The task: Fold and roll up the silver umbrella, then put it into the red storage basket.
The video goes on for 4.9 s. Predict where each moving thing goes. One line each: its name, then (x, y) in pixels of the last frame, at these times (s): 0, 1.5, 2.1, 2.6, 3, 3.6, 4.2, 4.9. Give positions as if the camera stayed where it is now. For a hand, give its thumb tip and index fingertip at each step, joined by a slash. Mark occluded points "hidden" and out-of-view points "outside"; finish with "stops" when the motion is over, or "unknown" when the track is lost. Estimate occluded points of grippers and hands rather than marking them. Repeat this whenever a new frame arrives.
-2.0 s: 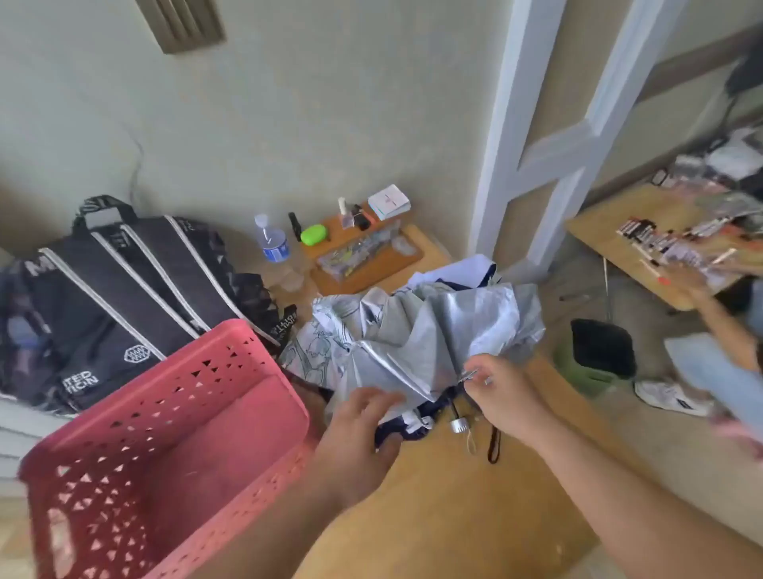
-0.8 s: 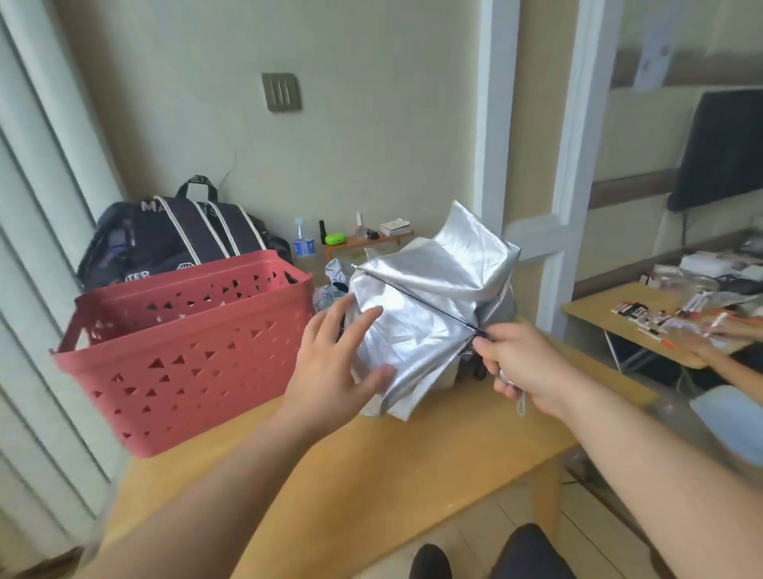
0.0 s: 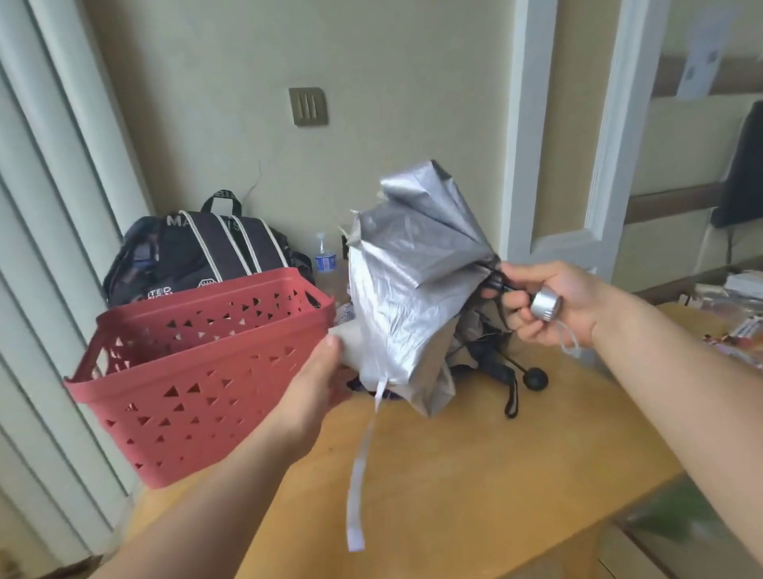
silver folding umbrella: (411, 286) (385, 408) (388, 415) (392, 385) (390, 394) (409, 299) (396, 416) (394, 371)
left hand: (336, 332)/(365, 345) (404, 257)/(415, 259) (327, 294)/(344, 297) (346, 335)/(353, 327) unknown
right hand: (495, 273)/(487, 298) (462, 403)/(477, 416) (460, 376)/(468, 399) (464, 386)/(457, 392) (464, 379)/(448, 370) (480, 317)/(476, 295) (467, 412)/(480, 398) (434, 358)/(453, 377)

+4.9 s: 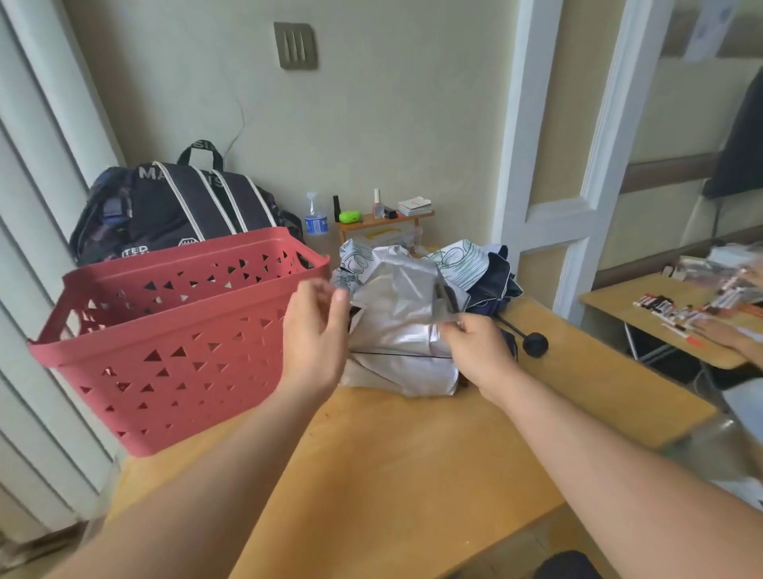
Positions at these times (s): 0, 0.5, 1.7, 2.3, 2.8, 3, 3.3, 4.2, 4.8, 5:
silver folding umbrella: (397, 334) (391, 355) (400, 402) (400, 410) (397, 411) (396, 415) (400, 416) (405, 424) (410, 425) (410, 420)
left hand: (342, 292)/(342, 295) (377, 412)/(359, 370) (394, 509)/(393, 475) (393, 506)/(391, 495) (417, 543)/(405, 510) (422, 551)/(404, 536) (403, 500)/(397, 512) (378, 400)/(375, 385) (395, 419)/(377, 367) (391, 425)/(374, 370)
right hand: (437, 322)/(459, 341) (426, 390)/(431, 364) (431, 497)/(432, 466) (434, 497)/(439, 487) (434, 513)/(446, 517) (434, 527)/(444, 534) (434, 516)/(432, 519) (427, 406)/(437, 383) (428, 417)/(441, 369) (441, 416)/(445, 361)

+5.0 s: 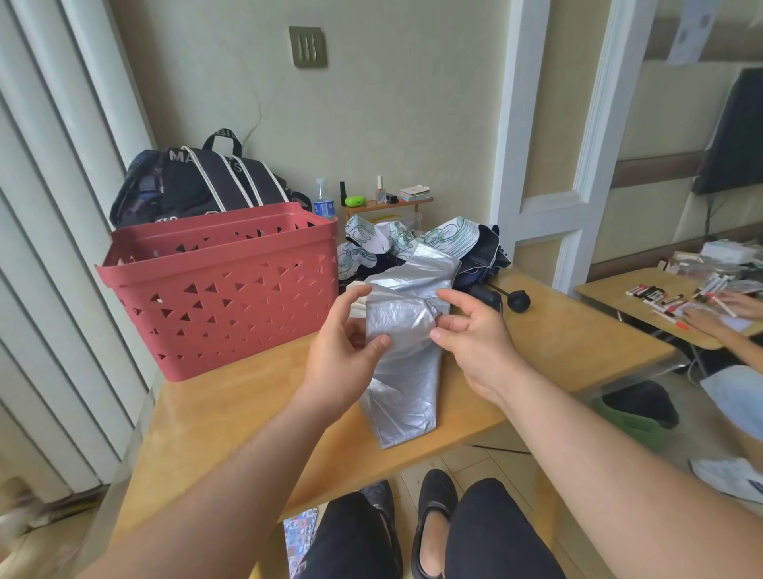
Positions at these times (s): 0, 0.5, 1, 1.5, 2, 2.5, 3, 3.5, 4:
left hand: (387, 336)/(374, 288) (393, 329)/(371, 276) (391, 319)/(375, 277) (390, 348)/(385, 341) (401, 379)/(391, 379) (432, 386)/(428, 349) (424, 388)/(423, 362) (413, 377)/(413, 371) (430, 257)/(403, 220)
right hand: (430, 337)/(434, 295) (436, 318)/(428, 301) (429, 329)/(431, 308) (430, 349)/(432, 342) (425, 398)/(418, 393) (434, 362)/(438, 377) (435, 360)/(432, 358) (413, 369)/(411, 346) (411, 371)/(410, 348)

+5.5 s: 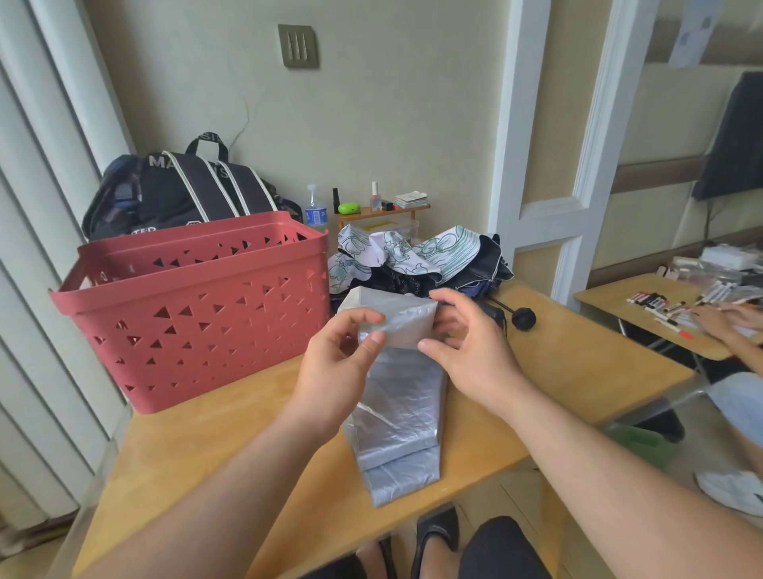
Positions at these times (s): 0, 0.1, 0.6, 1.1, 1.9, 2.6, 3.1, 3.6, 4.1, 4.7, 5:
silver folding umbrella: (399, 376) (400, 377) (399, 379) (394, 385) (384, 382) (404, 376) (397, 381) (389, 385) (391, 388) stops
left hand: (381, 332)/(383, 319) (380, 332)/(384, 316) (381, 338)/(370, 304) (377, 366)/(373, 355) (377, 429)/(384, 421) (411, 406)/(402, 368) (408, 430)/(401, 379) (367, 312)/(357, 322) (366, 340)/(366, 331) (375, 367)/(363, 352) (381, 359)/(347, 331)
right hand: (421, 346)/(426, 295) (423, 339)/(426, 285) (426, 348)/(426, 322) (423, 371)/(429, 364) (415, 368)/(408, 368) (409, 428)/(404, 405) (412, 398)/(410, 385) (411, 412)/(403, 389) (411, 394)/(408, 378) (408, 315)/(410, 330) (403, 320)/(406, 320)

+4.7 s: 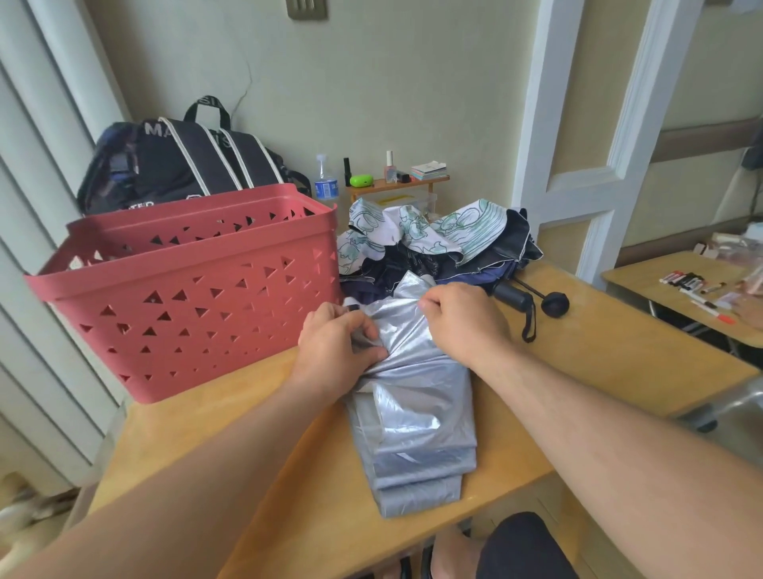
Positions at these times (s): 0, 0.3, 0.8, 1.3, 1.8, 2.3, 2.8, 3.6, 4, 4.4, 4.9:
silver folding umbrella: (408, 384) (409, 385) (399, 385) (412, 369) (409, 380) (411, 392) (409, 384) (414, 383) (414, 386) (425, 388) (410, 372)
left hand: (389, 358)/(376, 342) (396, 350)/(358, 317) (373, 279)/(381, 270) (437, 227)/(429, 142) (401, 287)/(398, 254) (396, 328)/(393, 324) (390, 428)/(390, 418) (432, 437)/(405, 450) (424, 488)/(434, 471) (405, 365)/(425, 354) (441, 423)/(448, 389)
right hand: (426, 300)/(428, 317) (420, 307)/(424, 307) (414, 358)/(418, 334) (456, 270)/(464, 291) (441, 302)/(459, 308) (451, 340)/(478, 304) (450, 416)/(450, 416) (455, 451)/(439, 441) (458, 446)/(443, 439) (464, 456)/(446, 457) (447, 356)/(441, 359)

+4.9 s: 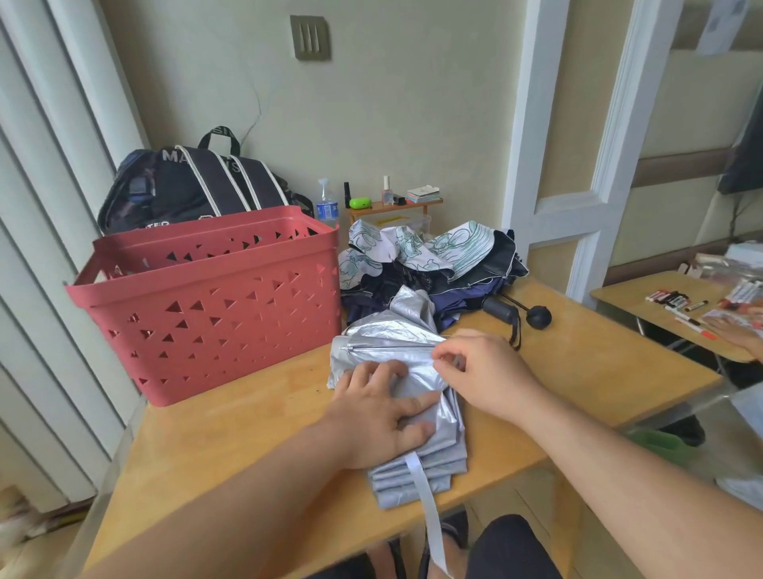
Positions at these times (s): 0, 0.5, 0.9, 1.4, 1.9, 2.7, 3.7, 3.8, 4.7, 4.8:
left hand: (433, 421)/(440, 392) (419, 457)/(409, 383) (410, 376)/(392, 378) (380, 301)/(393, 277) (394, 243)/(392, 233) (400, 277)/(382, 281) (365, 295)/(359, 298) (382, 294)/(363, 278) (387, 289)/(388, 285) (400, 307)/(388, 276)
right hand: (438, 362)/(433, 364) (434, 377)/(456, 395) (427, 412)/(423, 385) (425, 412)/(422, 384) (427, 413)/(422, 386) (427, 418)/(431, 399) (411, 312)/(424, 297) (410, 321)/(416, 298) (424, 324)/(417, 291) (426, 313)/(420, 298)

